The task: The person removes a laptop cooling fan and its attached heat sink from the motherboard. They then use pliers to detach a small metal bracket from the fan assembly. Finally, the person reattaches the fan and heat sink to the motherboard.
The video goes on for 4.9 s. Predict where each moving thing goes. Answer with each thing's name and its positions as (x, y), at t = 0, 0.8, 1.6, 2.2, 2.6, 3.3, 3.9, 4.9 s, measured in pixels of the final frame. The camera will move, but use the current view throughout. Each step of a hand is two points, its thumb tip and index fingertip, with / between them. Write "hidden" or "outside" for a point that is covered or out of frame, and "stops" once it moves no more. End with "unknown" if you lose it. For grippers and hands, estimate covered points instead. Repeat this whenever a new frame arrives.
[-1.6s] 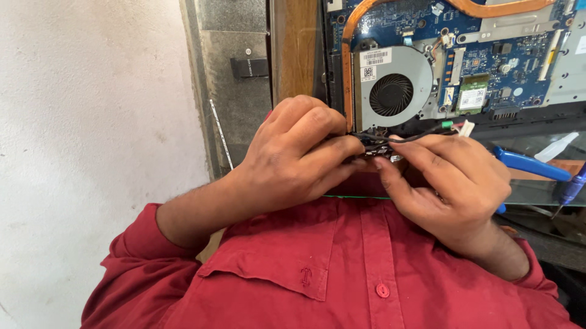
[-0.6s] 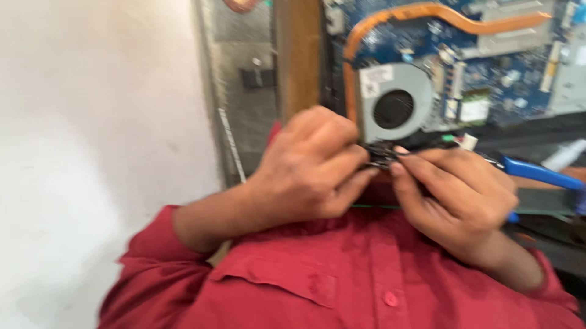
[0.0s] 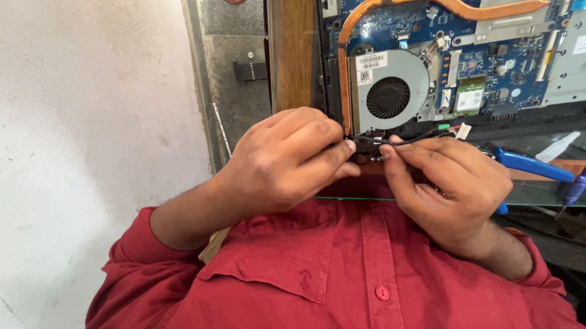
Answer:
black cable with green tape and white connector: (412, 140) (374, 133) (406, 116) (413, 136) (409, 129) (406, 155) (406, 159) (410, 146)
left hand: (353, 174)/(340, 150) (351, 143)/(348, 120) (355, 126)/(390, 95) (361, 144)/(387, 103) (358, 78)/(385, 53) (376, 117)/(428, 64) (384, 105)/(444, 49) (393, 91)/(448, 45)

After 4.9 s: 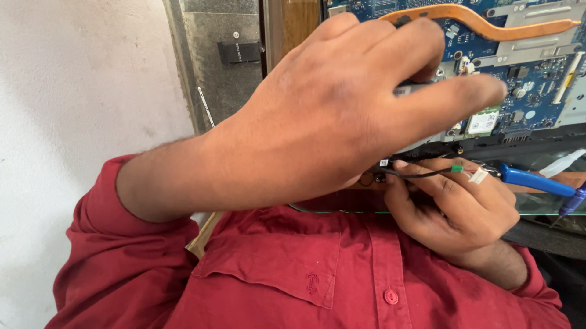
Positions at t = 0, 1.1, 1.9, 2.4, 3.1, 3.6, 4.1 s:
black cable with green tape and white connector: (421, 175) (427, 159) (421, 165) (422, 164) (422, 160) stops
small metal hinge bracket: (378, 174) (384, 166) (378, 168) (381, 169) (389, 168) stops
left hand: (409, 127)/(472, 92) (355, 184)/(352, 168) (345, 176)/(352, 163) (362, 182)/(360, 159) (369, 177)/(364, 162) stops
right hand: (398, 165)/(403, 163) (411, 171)/(421, 162) (395, 169)/(400, 155) (399, 173)/(412, 159) (389, 167)/(408, 153) (385, 164)/(410, 157) (405, 171)/(428, 155)

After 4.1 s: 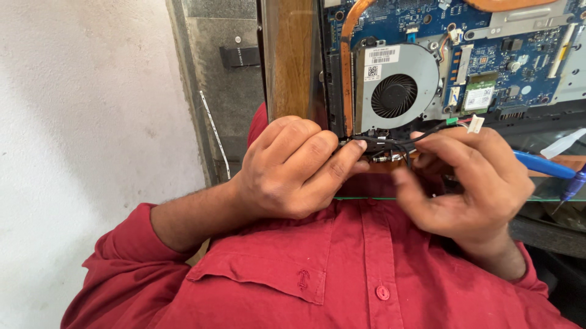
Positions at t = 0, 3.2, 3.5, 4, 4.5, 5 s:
small metal hinge bracket: (379, 148) (367, 151) (366, 151) (370, 149) (367, 151) (374, 149)
right hand: (398, 155)/(421, 135) (396, 153)/(410, 146) (398, 153)/(410, 146) (402, 152)/(413, 146) (397, 151)/(411, 156) (399, 156)/(413, 147)

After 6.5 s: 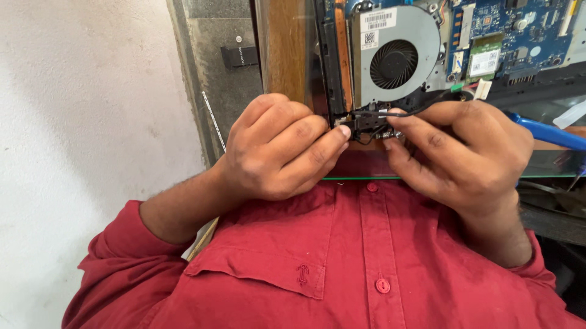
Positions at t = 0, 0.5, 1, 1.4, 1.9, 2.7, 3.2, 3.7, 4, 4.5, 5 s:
silver cooling fan with copper heat sink: (394, 58) (397, 60) (396, 58) (392, 62) (396, 59) (394, 62) (395, 63) (398, 54) (404, 44) (384, 48) (386, 48)
black cable with green tape and white connector: (418, 111) (419, 102) (422, 103) (420, 102) (424, 108) (422, 108) (424, 110) (427, 112) (422, 114) (399, 102) (405, 95)
small metal hinge bracket: (371, 123) (374, 122) (372, 120) (370, 121) (373, 122) (372, 123) (373, 124) (374, 124) (371, 125) (359, 116) (364, 115)
left hand: (335, 131)/(340, 127) (396, 68)/(373, 8) (412, 15)/outside (403, 7)/(384, 1) (407, 4)/(392, 7) (382, 48)/(373, 21) (385, 48)/(389, 3) (382, 37)/outside (386, 32)/outside (381, 34)/outside (381, 33)/outside
right hand: (395, 133)/(401, 117) (389, 130)/(401, 119) (389, 131)/(401, 121) (392, 131)/(398, 117) (396, 127)/(401, 115) (393, 128)/(403, 119) (395, 128)/(405, 119) (399, 127)/(403, 115) (395, 129)/(404, 118) (384, 130)/(388, 112) (378, 131)/(392, 102)

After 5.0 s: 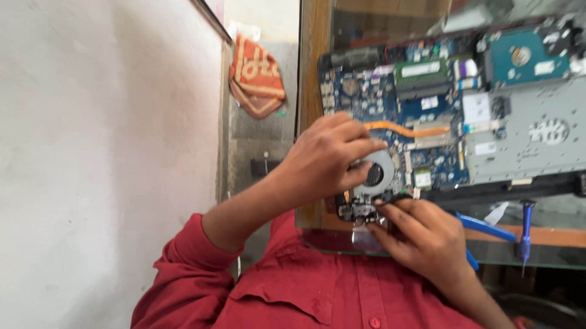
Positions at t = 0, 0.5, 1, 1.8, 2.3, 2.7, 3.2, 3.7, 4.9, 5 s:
silver cooling fan with copper heat sink: (372, 171) (378, 175) (381, 178) (382, 180) (385, 186) (389, 193) (393, 195) (386, 186) (382, 175) (382, 175)
black cable with green tape and white connector: (389, 200) (394, 207) (395, 212) (395, 214) (397, 223) (400, 226) (399, 223) (396, 216) (397, 211) (398, 210)
small metal hinge bracket: (363, 212) (363, 216) (365, 219) (365, 219) (366, 222) (368, 224) (367, 222) (365, 218) stops
left hand: (368, 163)/(381, 143) (364, 165)/(381, 152) (364, 165)/(380, 153) (358, 158)/(377, 148) (354, 155)/(371, 141) (363, 159)/(374, 146) (370, 162)/(386, 147) (357, 164)/(380, 145) (350, 228)/(346, 210) (352, 228)/(346, 211)
right hand: (373, 224)/(380, 204) (377, 227)/(383, 215) (379, 228)/(389, 219) (375, 224)/(385, 214) (375, 227)/(386, 210) (376, 231)/(383, 210) (377, 229)/(381, 205) (378, 232)/(382, 207) (400, 223)/(387, 210) (401, 222)/(387, 207)

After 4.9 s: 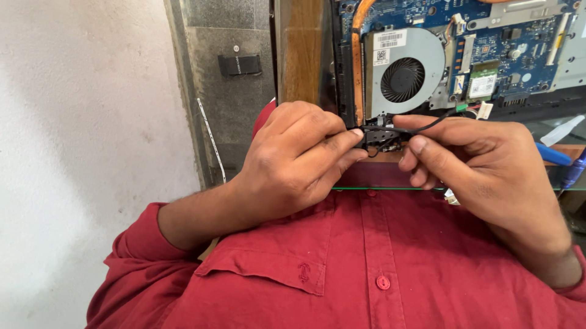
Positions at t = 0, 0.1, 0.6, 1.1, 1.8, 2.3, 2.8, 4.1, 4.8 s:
black cable with green tape and white connector: (423, 129) (425, 128) (424, 125) (420, 122) (423, 124) (420, 125) (426, 130) (423, 124) (420, 115)
small metal hinge bracket: (380, 138) (382, 137) (381, 137) (381, 138) (382, 139) (382, 138) (383, 139) (381, 129) (377, 120)
left hand: (358, 155)/(355, 133) (360, 156)/(355, 134) (360, 154)/(353, 137) (357, 154)/(352, 137) (358, 154)/(354, 138) (358, 153)/(354, 137) (363, 154)/(355, 138) (354, 146)/(354, 130) (350, 142)/(349, 120)
right hand: (420, 143)/(402, 124) (421, 141)/(403, 120) (436, 125)/(435, 96) (419, 117)/(413, 40) (424, 116)/(415, 46) (436, 113)/(416, 38) (444, 109)/(417, 38) (445, 119)/(405, 31) (437, 106)/(405, 14)

